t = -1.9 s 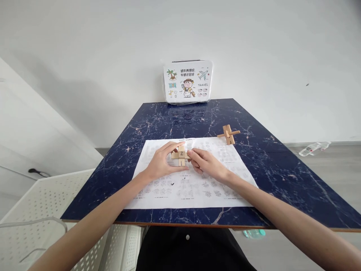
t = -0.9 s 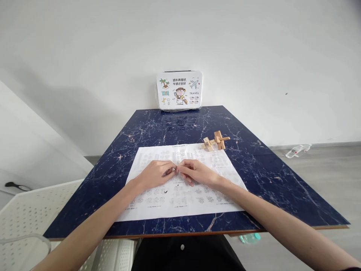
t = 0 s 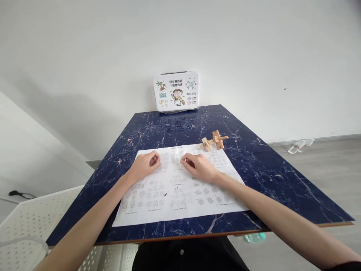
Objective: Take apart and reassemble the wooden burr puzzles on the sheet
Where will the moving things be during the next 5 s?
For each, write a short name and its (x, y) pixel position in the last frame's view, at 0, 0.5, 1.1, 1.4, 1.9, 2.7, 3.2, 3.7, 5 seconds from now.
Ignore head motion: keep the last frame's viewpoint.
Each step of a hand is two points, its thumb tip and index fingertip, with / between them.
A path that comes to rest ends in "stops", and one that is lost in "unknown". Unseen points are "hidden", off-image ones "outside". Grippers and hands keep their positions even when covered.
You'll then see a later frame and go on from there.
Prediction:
brown wooden cross puzzle: (218, 139) (218, 139) (218, 139) (217, 137) (219, 133) (172, 168) (168, 156) (169, 161) (167, 161)
left hand: (158, 161)/(158, 163) (157, 160)/(156, 161) (159, 162)/(158, 162) (161, 163)/(158, 163) (161, 160)/(160, 161) (165, 163)/(183, 168) (165, 157)/(172, 147) (168, 172)/(173, 149) (169, 176)/(171, 150)
right hand: (183, 163)/(183, 166) (183, 162)/(183, 166) (199, 146)/(196, 148) (212, 135)/(214, 130) (213, 133)/(218, 126) (173, 181)/(170, 161) (175, 164)/(181, 160) (175, 169)/(178, 172) (176, 166)/(178, 170)

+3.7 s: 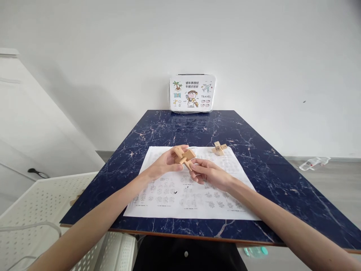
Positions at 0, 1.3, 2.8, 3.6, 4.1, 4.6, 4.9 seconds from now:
left hand: (183, 168)/(188, 147) (184, 172)/(187, 147) (188, 174)/(188, 150) (188, 179)/(189, 154) (185, 167)/(188, 158) (187, 175)/(188, 159) (187, 175)/(188, 158)

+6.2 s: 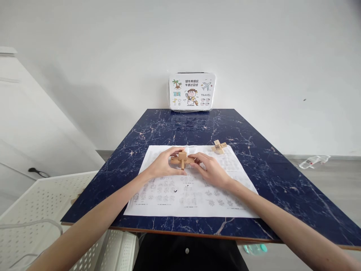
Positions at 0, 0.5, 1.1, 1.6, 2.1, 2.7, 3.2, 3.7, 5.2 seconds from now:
left hand: (187, 175)/(187, 149) (187, 168)/(185, 145) (190, 177)/(189, 152) (188, 178)/(188, 152) (186, 172)/(186, 151) (189, 174)/(187, 147) (188, 177)/(189, 153) (188, 177)/(188, 152) (192, 179)/(191, 149)
right hand: (191, 164)/(187, 159) (189, 165)/(188, 162) (194, 164)/(195, 166) (193, 166)/(194, 167) (194, 163)/(196, 165) (194, 157)/(199, 166) (191, 163)/(191, 166) (191, 163)/(189, 159) (195, 162)/(191, 161)

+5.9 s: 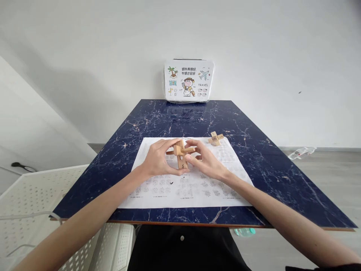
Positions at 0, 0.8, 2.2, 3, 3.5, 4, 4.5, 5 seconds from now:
brown notched wooden slat: hidden (176, 151) (186, 166) (181, 154) hidden hidden hidden (154, 142)
brown notched wooden slat: hidden (196, 152) (193, 155) (190, 156) (180, 151) (169, 146) (159, 141) (160, 138)
brown wooden slat with closed slot: hidden (175, 148) (193, 138) (196, 160) (183, 156) (164, 144) (164, 142) (166, 142)
left hand: (187, 171)/(184, 141) (182, 166)/(178, 138) (191, 153)/(188, 162) (184, 156)/(183, 148) (189, 166)/(188, 146) (172, 150)/(164, 137) (171, 149)/(161, 135) (165, 154)/(162, 128)
right hand: (184, 157)/(185, 145) (189, 158)/(190, 143) (197, 143)/(199, 146) (197, 148)/(201, 149) (193, 152)/(187, 148) (208, 137)/(210, 127) (208, 138)/(207, 130) (206, 139)/(203, 132)

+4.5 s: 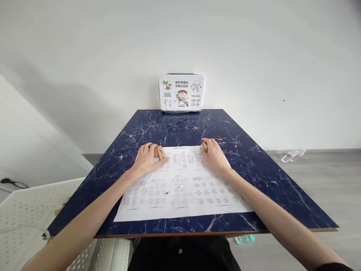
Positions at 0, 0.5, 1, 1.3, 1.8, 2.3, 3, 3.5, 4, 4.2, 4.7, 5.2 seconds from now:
pale wooden burr puzzle with numbered ends: (205, 146) (202, 148) (202, 147) (202, 147) (202, 148) (202, 149) (187, 153) (182, 153) (181, 157) (181, 156) (180, 153) (181, 155)
brown notched wooden slat: hidden (152, 152) (148, 149) hidden hidden hidden (139, 153) stops
brown notched wooden slat: (156, 152) (156, 149) (156, 148) (157, 148) (157, 152) (152, 152) (145, 151) stops
brown wooden slat with closed slot: (161, 153) (163, 152) (163, 152) (163, 152) (163, 151) (152, 151) (151, 148) stops
left hand: (167, 159)/(158, 146) (162, 165)/(159, 139) (159, 161)/(155, 140) (165, 161)/(161, 139) (165, 158)/(167, 146) (156, 156)/(156, 146) (183, 160)/(183, 156) (179, 151)/(178, 157) (186, 167)/(184, 151) (186, 167)/(184, 149) (182, 157)/(184, 149) (185, 162)/(184, 150)
right hand: (202, 148)/(201, 140) (200, 148)/(197, 142) (200, 147)/(197, 142) (200, 148)/(197, 143) (200, 148)/(196, 144) (199, 149)/(196, 146) (189, 150)/(183, 151) (188, 155)/(185, 150) (186, 159)/(185, 158) (187, 158)/(186, 158) (187, 158)/(186, 156) (187, 160)/(189, 164)

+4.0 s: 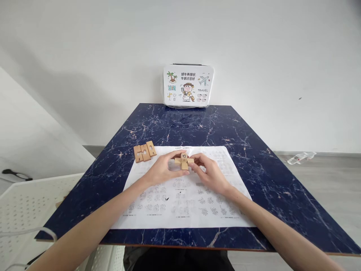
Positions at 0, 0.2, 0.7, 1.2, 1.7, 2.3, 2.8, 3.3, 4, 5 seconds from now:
pale wooden burr puzzle with numbered ends: (184, 161) (185, 161) (183, 157) (185, 159) (188, 161) (187, 162) (185, 168) (187, 164) (185, 167) (188, 172)
left hand: (190, 173)/(188, 153) (189, 173)/(188, 152) (186, 162)/(188, 152) (189, 168)/(188, 152) (190, 173)/(188, 152) (192, 171)/(186, 157) (186, 180)/(186, 160) (191, 175)/(185, 157) (192, 181)/(192, 157) (192, 195)/(196, 164)
right hand: (190, 164)/(189, 162) (191, 163)/(190, 162) (191, 163)/(190, 160) (191, 165)/(193, 169) (191, 166)/(191, 168) (195, 165)/(195, 171) (187, 173)/(186, 177) (193, 167)/(189, 165) (187, 173)/(186, 176) (195, 174)/(192, 193)

